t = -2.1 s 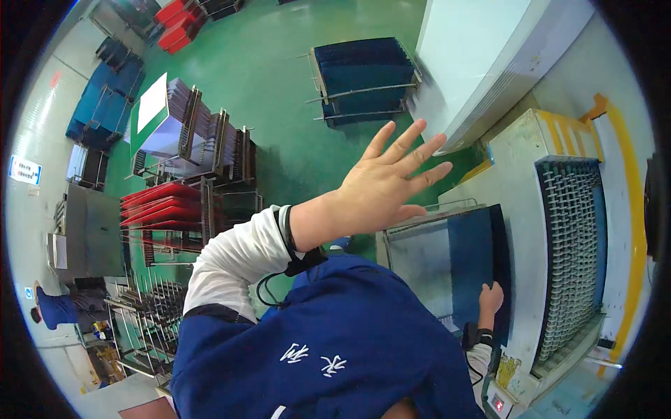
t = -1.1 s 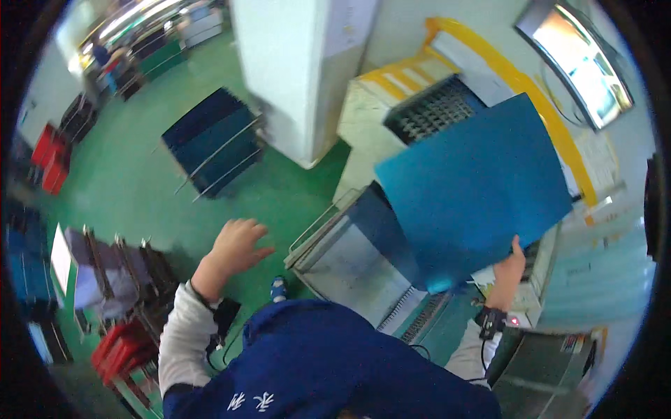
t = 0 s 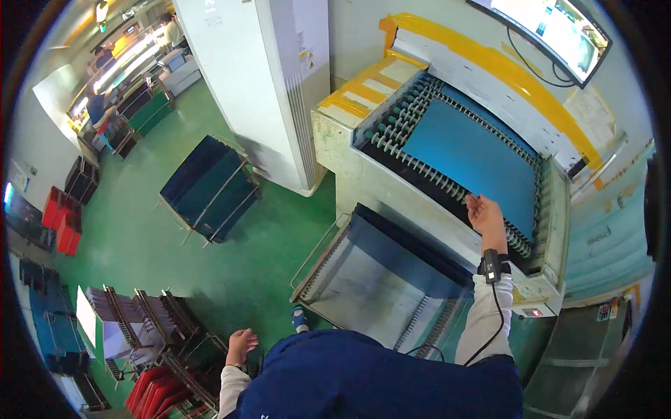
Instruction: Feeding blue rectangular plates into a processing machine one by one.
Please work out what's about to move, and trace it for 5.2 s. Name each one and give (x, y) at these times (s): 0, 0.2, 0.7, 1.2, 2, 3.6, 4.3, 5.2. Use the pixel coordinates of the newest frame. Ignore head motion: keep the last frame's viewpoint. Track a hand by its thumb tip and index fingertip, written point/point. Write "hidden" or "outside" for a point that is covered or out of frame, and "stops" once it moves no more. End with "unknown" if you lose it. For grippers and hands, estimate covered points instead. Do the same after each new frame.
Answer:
blue rectangular plate: (405, 255) (405, 255) (405, 255) (405, 255) (387, 260) stops
left hand: (250, 331)/(251, 333) (252, 325)/(254, 327) (252, 334)/(254, 337) (255, 331)/(257, 334) (284, 362)/(288, 365) (274, 337)/(285, 342) (269, 339)/(282, 345) (306, 344)/(314, 353)
right hand: (482, 194)/(473, 195) (480, 190)/(470, 193) (435, 208)/(428, 210) (410, 251)/(412, 242) (411, 258)/(416, 249) (413, 260)/(422, 253) (418, 256)/(427, 247) (419, 261)/(425, 253)

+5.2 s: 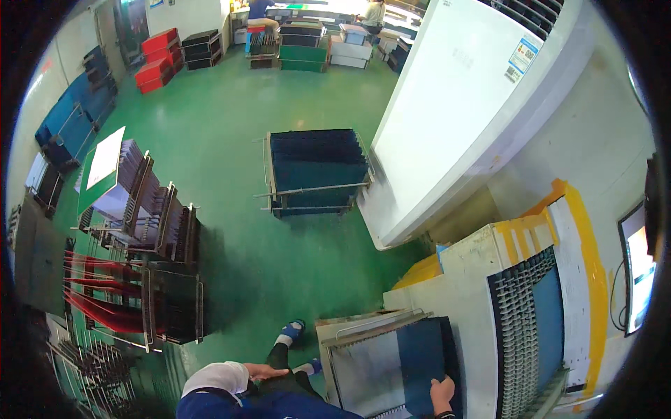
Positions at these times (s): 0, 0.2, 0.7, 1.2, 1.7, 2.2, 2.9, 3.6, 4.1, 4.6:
left hand: (286, 371)/(280, 378) (287, 371)/(280, 379) (273, 368)/(265, 371) (275, 370)/(270, 373) (279, 367)/(275, 375) (284, 368)/(280, 378) (280, 360)/(277, 371) (253, 347)/(253, 358) (267, 344)/(268, 350) (255, 347)/(258, 359)

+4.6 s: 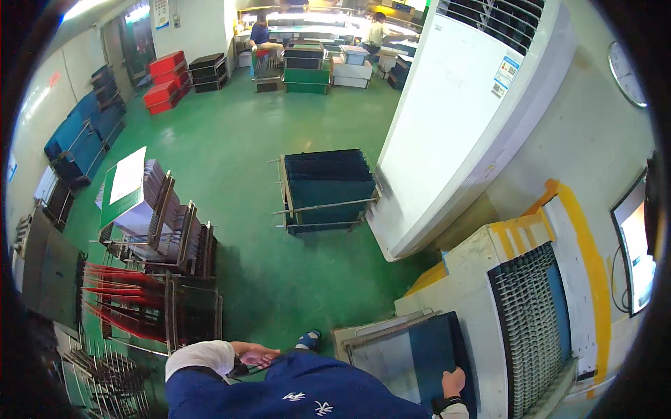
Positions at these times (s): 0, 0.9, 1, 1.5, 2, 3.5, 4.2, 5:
blue rectangular plate: (433, 361) (448, 362) (458, 364) (530, 336) (533, 335) (549, 322) stops
left hand: (278, 352)/(281, 364) (284, 362)/(289, 363) (285, 361)/(290, 361) (282, 357)/(287, 362) (270, 361)/(271, 366) (268, 340)/(272, 346) (266, 345)/(271, 352) (283, 357)/(284, 366)
right hand: (447, 374)/(454, 372) (472, 370)/(482, 366) (485, 375)/(495, 370) (531, 383)/(529, 377) (525, 367)/(524, 365) (520, 332)/(529, 327) (522, 337)/(532, 330) (456, 364)/(465, 356)

